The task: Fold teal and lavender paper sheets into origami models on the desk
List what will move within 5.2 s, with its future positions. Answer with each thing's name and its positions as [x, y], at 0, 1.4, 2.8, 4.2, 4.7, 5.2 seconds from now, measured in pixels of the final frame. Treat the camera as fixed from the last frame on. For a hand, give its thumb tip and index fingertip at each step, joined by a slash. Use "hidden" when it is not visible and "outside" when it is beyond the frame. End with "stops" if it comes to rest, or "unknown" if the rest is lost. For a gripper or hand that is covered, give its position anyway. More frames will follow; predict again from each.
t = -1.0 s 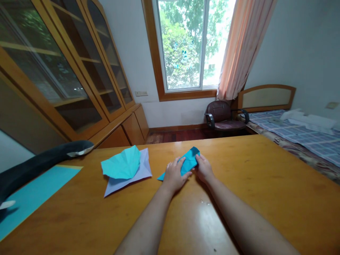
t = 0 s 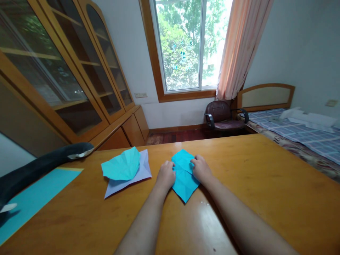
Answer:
bright teal-blue origami paper: [184, 174] [185, 167] [187, 167] [128, 167] [125, 168] [130, 168]
left hand: [175, 172]/[175, 166] [175, 170]/[180, 163] [186, 172]/[178, 162] [114, 168]/[116, 163] [144, 163]/[133, 162] [145, 147]/[141, 144]
right hand: [194, 166]/[191, 165] [199, 162]/[196, 161] [195, 163]/[201, 155] [197, 161]/[201, 160] stops

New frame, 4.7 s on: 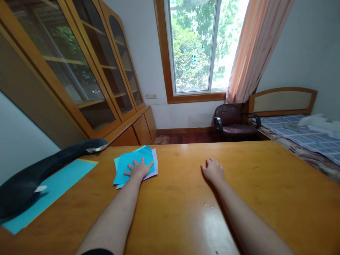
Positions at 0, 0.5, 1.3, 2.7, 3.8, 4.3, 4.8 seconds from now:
left hand: [152, 161]/[142, 160] [153, 146]/[150, 143] [176, 165]/[177, 167] [181, 173]/[183, 171] [156, 161]/[152, 154] [149, 166]/[150, 164] [149, 162]/[148, 153]

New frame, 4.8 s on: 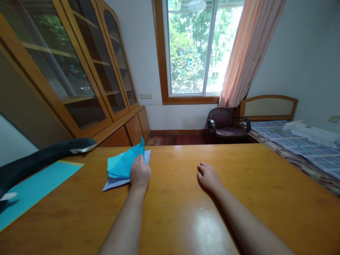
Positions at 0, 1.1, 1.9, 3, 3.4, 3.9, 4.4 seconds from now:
bright teal-blue origami paper: [129, 161] [182, 164] [183, 166] [184, 166] [185, 164] stops
left hand: [142, 165]/[142, 155] [189, 183]/[193, 178] [182, 188]/[189, 183] [172, 181]/[175, 169] [167, 174]/[171, 169] [170, 169]/[171, 173] [169, 169]/[171, 164]
right hand: [200, 172]/[197, 169] [194, 178]/[188, 167] [194, 185]/[187, 176] unknown

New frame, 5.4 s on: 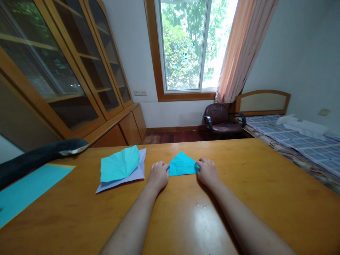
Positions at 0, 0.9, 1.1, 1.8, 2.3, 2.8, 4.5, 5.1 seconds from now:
bright teal-blue origami paper: [182, 166] [182, 162] [181, 162] [182, 162] [181, 163] [174, 168] [188, 176] [183, 171]
left hand: [168, 170]/[169, 169] [184, 178]/[183, 169] [184, 179]/[183, 167] [182, 178]/[175, 164] [178, 173]/[162, 164] [182, 176]/[182, 169] [183, 189]/[188, 190] unknown
right hand: [200, 168]/[196, 166] [185, 176]/[181, 170] [185, 177]/[182, 168] [190, 173]/[190, 163] [190, 172]/[192, 163] [187, 177]/[185, 173] [194, 173]/[188, 165] [197, 172]/[188, 165]

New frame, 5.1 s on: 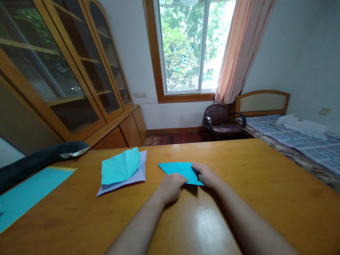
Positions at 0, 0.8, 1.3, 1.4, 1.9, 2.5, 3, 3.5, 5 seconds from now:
bright teal-blue origami paper: [184, 173] [181, 167] [181, 164] [182, 164] [181, 164] [179, 159] [181, 159] [181, 162] [185, 166]
right hand: [198, 173]/[189, 167] [198, 171]/[195, 158] [196, 172]/[194, 159] [196, 172]/[193, 161] [194, 172]/[194, 171] [192, 166]/[193, 171] [193, 164]/[197, 167] [194, 164]/[198, 164] [198, 161]/[199, 168]

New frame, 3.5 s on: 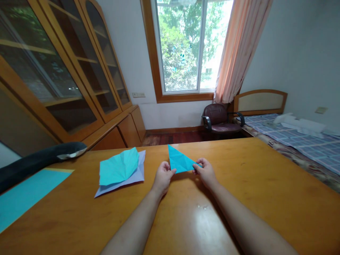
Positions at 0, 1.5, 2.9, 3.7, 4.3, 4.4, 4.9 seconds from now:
bright teal-blue origami paper: [180, 161] [183, 166] [179, 167] [183, 163] [180, 164] [180, 164] [166, 160]
left hand: [177, 170]/[169, 168] [187, 179]/[182, 162] [175, 169]/[163, 155] [169, 165]/[163, 160] [173, 164]/[171, 169] [174, 165]/[171, 172] [165, 162]/[164, 165]
right hand: [192, 164]/[197, 164] [197, 161]/[197, 168] [205, 157]/[202, 159] [187, 171]/[185, 166] [186, 173]/[183, 168] [186, 174]/[183, 168] [188, 171]/[185, 167]

